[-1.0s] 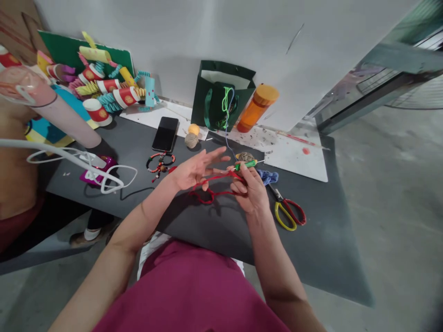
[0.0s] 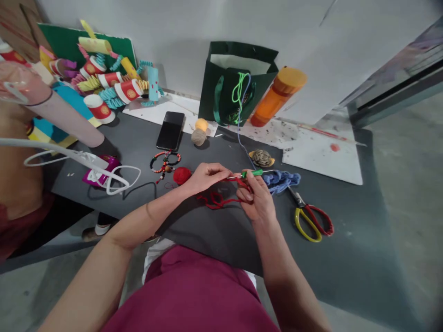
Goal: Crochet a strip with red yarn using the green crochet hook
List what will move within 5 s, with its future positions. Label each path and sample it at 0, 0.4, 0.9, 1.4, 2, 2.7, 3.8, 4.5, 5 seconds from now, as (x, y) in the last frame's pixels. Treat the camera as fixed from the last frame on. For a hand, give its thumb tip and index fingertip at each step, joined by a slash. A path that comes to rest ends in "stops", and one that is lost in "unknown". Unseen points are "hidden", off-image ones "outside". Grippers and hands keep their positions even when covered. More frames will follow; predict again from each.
green crochet hook: (253, 173) (252, 175) (253, 174) (256, 174) (260, 176) (271, 173) (255, 193) (259, 190) (274, 184)
red crocheted yarn strip: (220, 199) (222, 199) (224, 198) (225, 196) (227, 194) (228, 193) (223, 193) stops
left hand: (235, 173)/(232, 179) (221, 161)/(227, 160) (215, 155)/(222, 181) (237, 183)/(234, 151) (234, 181)/(235, 154) (233, 181)/(239, 156) (234, 178)/(225, 145) (233, 179)/(236, 160) (233, 178)/(236, 160)
right hand: (248, 170)/(244, 174) (247, 171)/(243, 175) (249, 172)/(244, 175) (249, 170)/(247, 174) (248, 171)/(248, 174) (260, 171)/(257, 176) (236, 185)/(236, 182) (240, 185)/(240, 183) (258, 179)/(257, 182)

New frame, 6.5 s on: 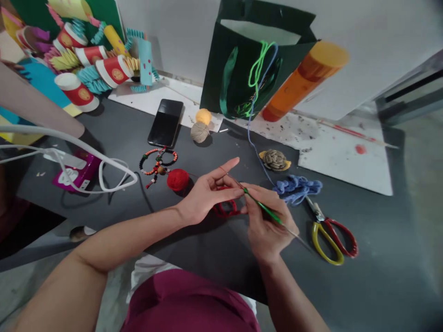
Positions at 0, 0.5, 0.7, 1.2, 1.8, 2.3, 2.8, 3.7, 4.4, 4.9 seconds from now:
green crochet hook: (267, 210) (287, 197) (298, 195) (276, 194) (291, 190) (305, 196) (295, 214) (297, 207) (298, 206) (266, 215)
red crocheted yarn strip: (227, 207) (238, 203) (240, 204) (234, 206) (235, 203) (237, 204) (242, 203) (242, 201) (242, 201) (238, 204)
left hand: (246, 191)/(242, 159) (246, 193)/(245, 162) (246, 194)/(248, 165) (249, 201)/(255, 169) (247, 194)/(253, 167) (246, 195)/(251, 167) (246, 191)/(248, 166) (246, 190)/(244, 164) stops
right hand: (245, 195)/(248, 193) (264, 192)/(264, 190) (277, 191)/(274, 190) (262, 189)/(261, 192) (280, 185)/(272, 190) (284, 191)/(279, 196) (264, 200)/(254, 197) (269, 196)/(264, 192) (269, 195)/(262, 191) (245, 199)/(244, 194)

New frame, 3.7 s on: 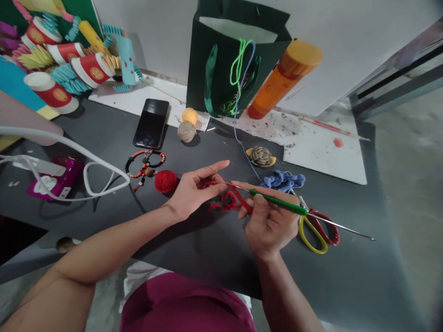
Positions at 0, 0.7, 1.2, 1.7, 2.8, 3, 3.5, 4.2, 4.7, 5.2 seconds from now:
green crochet hook: (280, 202) (280, 201) (251, 212) (284, 192) (281, 199) (284, 193) (273, 188) (285, 187) (282, 207) (250, 215)
right hand: (253, 193)/(249, 189) (253, 192)/(246, 189) (232, 197)/(229, 193) (267, 187)/(260, 188) (255, 193)/(253, 190) (265, 190)/(260, 187) (258, 184)/(251, 186) (271, 184)/(264, 186) (254, 199)/(252, 195) (233, 198)/(229, 195)

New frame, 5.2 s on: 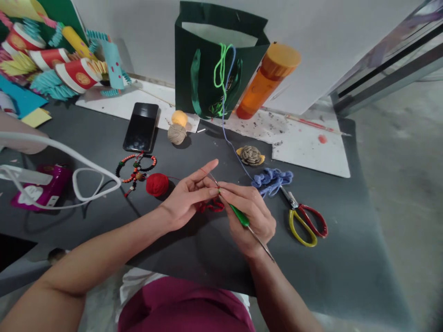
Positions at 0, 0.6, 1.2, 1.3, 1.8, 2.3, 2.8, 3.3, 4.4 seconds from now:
green crochet hook: (238, 214) (264, 184) (239, 212) (242, 207) (268, 190) (257, 187) (269, 184) (273, 188) (273, 199)
red crocheted yarn strip: (213, 205) (217, 200) (211, 204) (215, 203) (220, 200) stops
right hand: (222, 198)/(217, 195) (253, 182)/(245, 185) (221, 198)/(219, 194) (223, 197)/(222, 193) (253, 188)/(249, 187) (242, 184)/(237, 186) (259, 182)/(251, 185) (258, 186)/(254, 188) (248, 195)/(245, 189)

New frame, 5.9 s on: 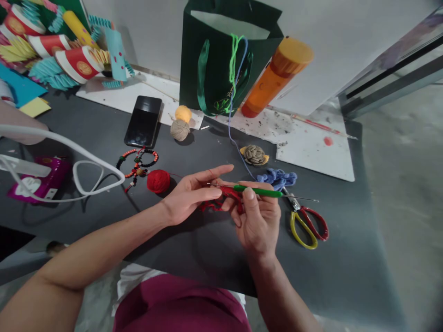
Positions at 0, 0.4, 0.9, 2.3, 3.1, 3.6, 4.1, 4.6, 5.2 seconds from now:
green crochet hook: (260, 192) (251, 209) (275, 192) (263, 189) (267, 188) (251, 186) (261, 194) (272, 187) (283, 195)
red crocheted yarn strip: (221, 200) (218, 202) (224, 200) (224, 202) (224, 206) (224, 211) (222, 204) stops
left hand: (226, 193)/(232, 168) (225, 191)/(226, 165) (224, 195)/(231, 169) (225, 200)/(235, 172) (220, 206)/(240, 176) (223, 211)/(242, 178) (227, 194)/(232, 161) (225, 192)/(231, 161) (224, 191)/(229, 159)
right hand: (244, 187)/(239, 188) (229, 197)/(227, 194) (259, 190)/(253, 189) (255, 187)/(245, 188) (258, 185)/(251, 189) (251, 187)/(242, 189) (246, 190)/(242, 191) (263, 183)/(254, 187) (264, 191)/(260, 194)

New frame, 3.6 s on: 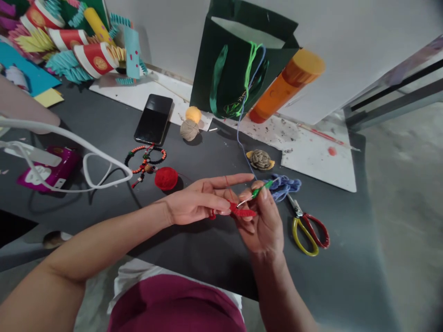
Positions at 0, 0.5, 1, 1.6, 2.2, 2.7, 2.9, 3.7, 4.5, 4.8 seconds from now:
green crochet hook: (262, 188) (271, 196) (283, 189) (294, 198) (297, 201) (295, 204) (285, 206) (292, 204) (272, 206) (260, 214)
red crocheted yarn strip: (234, 210) (232, 204) (234, 203) (234, 202) (232, 202) (232, 202) (231, 200) (229, 201) stops
left hand: (235, 210)/(253, 179) (237, 194)/(242, 163) (235, 192)/(242, 162) (234, 191)/(239, 161) (233, 190)/(239, 161) (232, 190)/(238, 162) (227, 188)/(240, 170) (233, 189)/(237, 167) (237, 192)/(235, 159) (235, 192)/(237, 168)
right hand: (262, 188)/(251, 191) (257, 191)/(252, 192) (275, 185)/(264, 189) (275, 193)/(271, 196) (276, 196)/(272, 197) (271, 197)/(268, 198) (258, 199)/(258, 195) (269, 200)/(267, 192) (247, 198)/(248, 194) (238, 200)/(239, 196)

